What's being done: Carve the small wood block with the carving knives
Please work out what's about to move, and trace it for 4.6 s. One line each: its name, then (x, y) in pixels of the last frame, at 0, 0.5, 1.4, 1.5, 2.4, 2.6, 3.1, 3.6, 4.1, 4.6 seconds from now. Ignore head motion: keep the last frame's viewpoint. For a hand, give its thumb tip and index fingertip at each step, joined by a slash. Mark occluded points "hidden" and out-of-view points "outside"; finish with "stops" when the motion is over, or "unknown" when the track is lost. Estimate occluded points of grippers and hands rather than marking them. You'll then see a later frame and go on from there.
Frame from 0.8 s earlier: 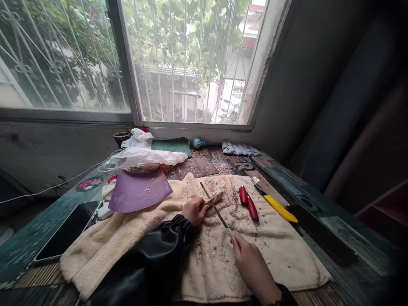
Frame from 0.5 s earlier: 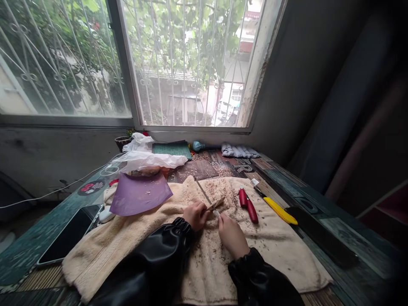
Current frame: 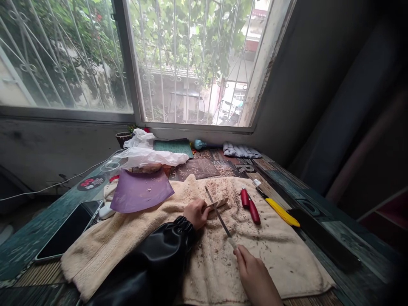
thin metal file: (221, 218) (207, 194) (209, 198) (216, 209) (213, 205) (211, 199) (216, 209) (212, 199) (215, 207) (219, 211)
small wood block: (218, 204) (217, 203) (216, 201) (216, 202) (212, 198) (220, 205) (218, 203) (219, 203) (212, 198) (216, 201)
right hand: (239, 251)/(234, 260) (223, 217)/(219, 221) (223, 221)/(219, 226) (229, 230)/(224, 237) (230, 225)/(228, 232) (225, 218)/(222, 224) (230, 229)/(225, 236) (225, 220)/(221, 226) (236, 232)/(232, 240) (236, 240)/(232, 248)

